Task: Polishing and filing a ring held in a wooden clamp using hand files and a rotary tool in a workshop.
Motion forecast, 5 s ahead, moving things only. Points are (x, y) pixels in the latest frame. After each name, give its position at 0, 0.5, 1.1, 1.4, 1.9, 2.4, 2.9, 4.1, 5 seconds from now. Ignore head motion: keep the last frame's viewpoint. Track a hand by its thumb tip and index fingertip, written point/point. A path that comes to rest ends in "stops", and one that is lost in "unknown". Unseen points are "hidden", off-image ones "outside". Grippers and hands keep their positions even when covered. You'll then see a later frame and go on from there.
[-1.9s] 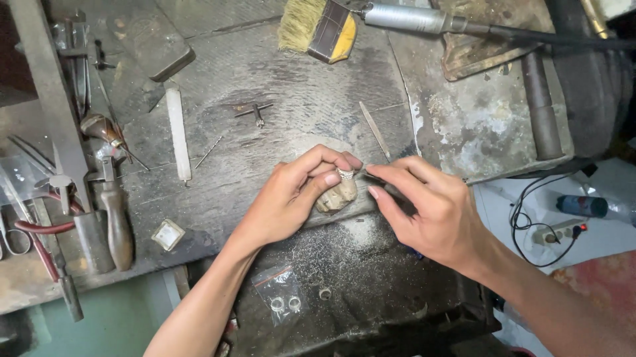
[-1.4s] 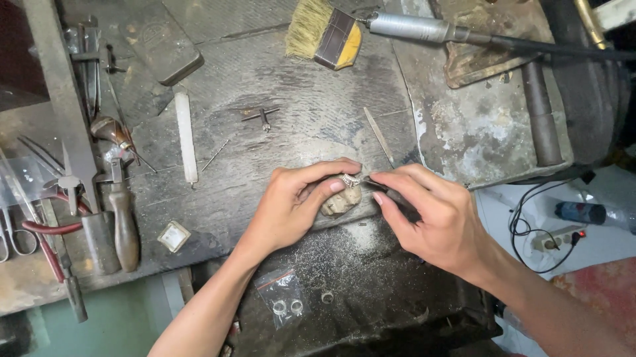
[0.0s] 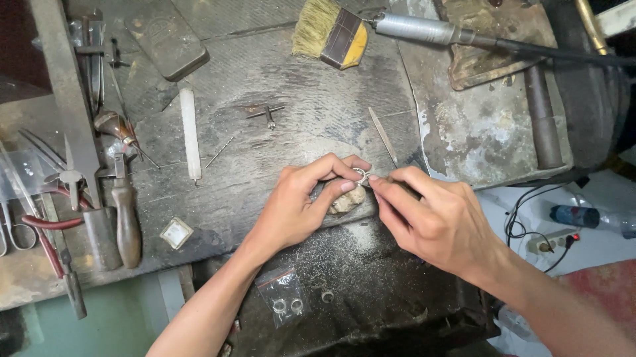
dark-handled hand tool: (384, 188) (378, 187) (373, 192) (372, 191) (374, 194) (376, 195) (407, 207) (396, 193) (391, 195)
left hand: (350, 183)/(354, 184) (351, 186)/(352, 187) (352, 188)/(354, 189) (350, 188)/(353, 190) (351, 186)/(355, 189) (353, 187)/(356, 190) (356, 189)/(357, 183) (351, 181)/(365, 174) (354, 183)/(361, 179)
right hand: (378, 193)/(375, 183) (377, 193)/(380, 191) (371, 196)/(379, 195) (375, 195)/(377, 196) (371, 194)/(371, 189) (372, 193)/(374, 191) (389, 195)/(387, 191) (377, 188)/(376, 188) (376, 187)/(375, 192)

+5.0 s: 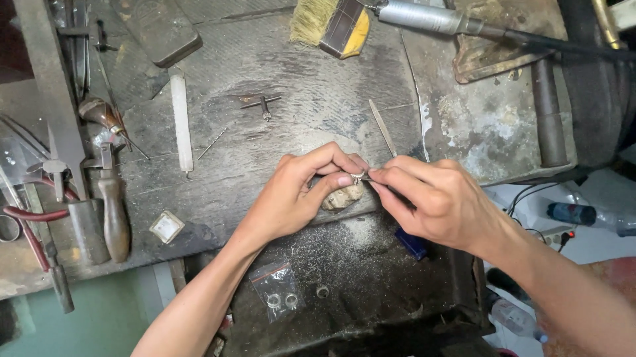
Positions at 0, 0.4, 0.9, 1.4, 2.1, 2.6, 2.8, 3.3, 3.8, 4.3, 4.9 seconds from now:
dark-handled hand tool: (392, 191) (386, 196) (385, 195) (381, 197) (396, 196) (380, 192) (375, 189) (374, 189) (401, 170) (390, 177) (393, 171)
left hand: (354, 178)/(361, 174) (353, 179)/(358, 178) (354, 178)/(358, 179) (354, 178)/(357, 178) (353, 176)/(364, 168) (352, 180)/(358, 173) (352, 180)/(359, 174) (352, 181)/(358, 174) (346, 172)/(362, 163) (351, 160)/(363, 157) (355, 170)/(370, 153)
right hand: (376, 183)/(375, 188) (373, 184)/(370, 186) (372, 183)/(369, 186) (371, 186)/(368, 186) (377, 181)/(371, 180) (375, 182)/(374, 186) (370, 184)/(372, 184) (371, 183)/(372, 187) (382, 176)/(372, 175) (376, 171)/(372, 175) (374, 172)/(373, 168)

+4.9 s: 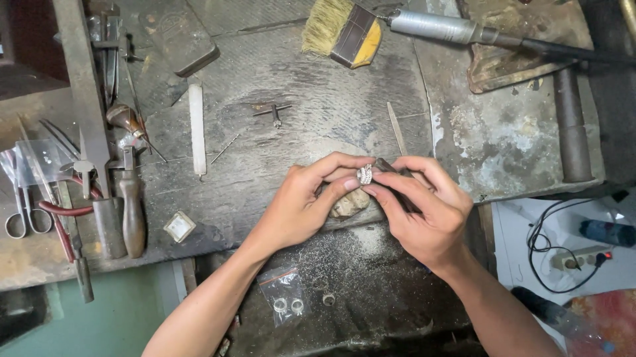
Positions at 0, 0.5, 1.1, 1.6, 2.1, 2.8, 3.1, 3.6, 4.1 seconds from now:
silver ring: (365, 176) (363, 180) (364, 183) (360, 178) (360, 179) (352, 164) (367, 185) stops
dark-handled hand tool: (396, 182) (396, 187) (392, 190) (393, 191) (403, 205) (407, 206) (417, 206) (403, 209) (389, 208)
left hand: (357, 180)/(373, 164) (357, 184)/(369, 163) (359, 188)/(365, 174) (359, 182)/(363, 167) (356, 185)/(370, 171) (364, 187)/(364, 152) (365, 189)/(373, 180) (361, 188)/(366, 181) (357, 188)/(358, 187)
right hand: (377, 182)/(376, 178) (381, 185)/(376, 185) (380, 185)/(373, 189) (377, 188)/(370, 191) (384, 192)/(382, 190) (386, 192)/(383, 187) (396, 191)/(394, 186) (387, 199)/(384, 189) (379, 195)/(379, 193)

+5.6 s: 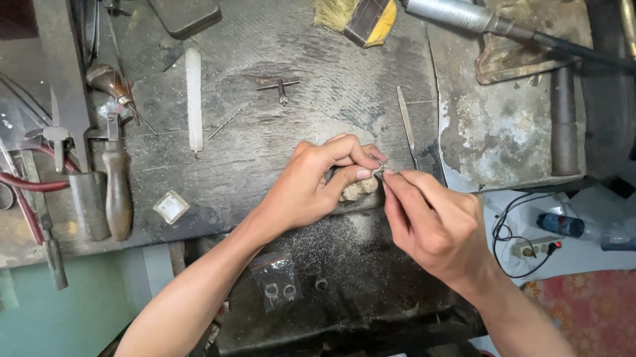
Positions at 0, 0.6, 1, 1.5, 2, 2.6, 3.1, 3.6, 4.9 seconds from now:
silver ring: (378, 170) (378, 171) (375, 165) (370, 160) (371, 159) (370, 160) (371, 160) (373, 163) (380, 164)
dark-handled hand tool: (394, 190) (387, 185) (413, 183) (405, 177) (404, 177) (405, 185) (406, 186) (410, 187) (420, 190)
left hand: (366, 171)/(370, 171) (366, 171)/(370, 173) (371, 173)/(362, 174) (376, 173)/(368, 135) (373, 172)/(362, 129) (368, 173)/(352, 118) (368, 173)/(357, 123) (378, 174)/(368, 133) (372, 168)/(384, 156)
right hand: (387, 183)/(389, 173) (385, 180)/(389, 179) (386, 171)/(391, 158) (386, 168)/(381, 154) (385, 171)/(382, 158) (386, 178)/(383, 169) (386, 180)/(382, 172) (389, 180)/(386, 171) (402, 174)/(398, 171)

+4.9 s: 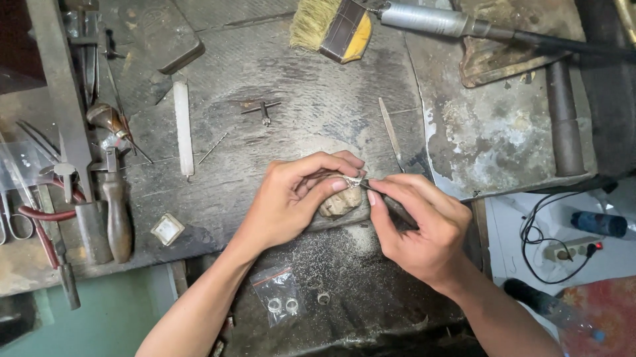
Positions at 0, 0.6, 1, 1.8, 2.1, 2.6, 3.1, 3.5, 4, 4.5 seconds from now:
dark-handled hand tool: (394, 203) (391, 204) (385, 205) (387, 204) (381, 205) (369, 194) (403, 209) (406, 203) (397, 207) (392, 211)
left hand: (345, 184)/(357, 171) (347, 184)/(357, 175) (345, 182)/(353, 178) (344, 183)/(352, 181) (345, 184)/(350, 180) (343, 182)/(351, 180) (344, 183)/(352, 180) (342, 181)/(356, 175) (346, 188)/(354, 178) (346, 185)/(343, 167)
right hand: (375, 189)/(371, 185) (374, 187)/(366, 190) (372, 193)/(372, 183) (367, 189)/(369, 185) (370, 192)/(369, 186) (363, 191)/(374, 206) (379, 192)/(381, 183) (382, 193)/(387, 170) (378, 196)/(378, 182) (367, 201)/(371, 186)

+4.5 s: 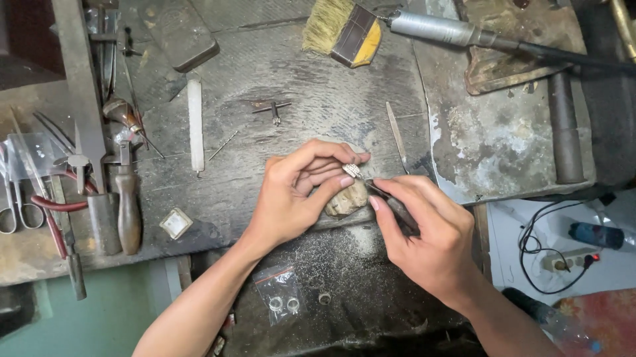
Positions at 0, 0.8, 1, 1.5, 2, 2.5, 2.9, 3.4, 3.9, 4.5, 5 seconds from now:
dark-handled hand tool: (396, 206) (399, 200) (403, 199) (394, 194) (393, 193) (385, 196) (392, 185) (387, 185) (387, 182) (387, 181) (389, 189)
right hand: (373, 196)/(377, 182) (375, 185)/(376, 177) (377, 187)/(374, 179) (370, 179)/(363, 170) (370, 180)/(363, 171) (364, 178)/(362, 173) (364, 175)/(360, 174) (360, 176)/(359, 177) (360, 175)/(357, 176) (360, 175)/(355, 171) (364, 178)/(364, 179)

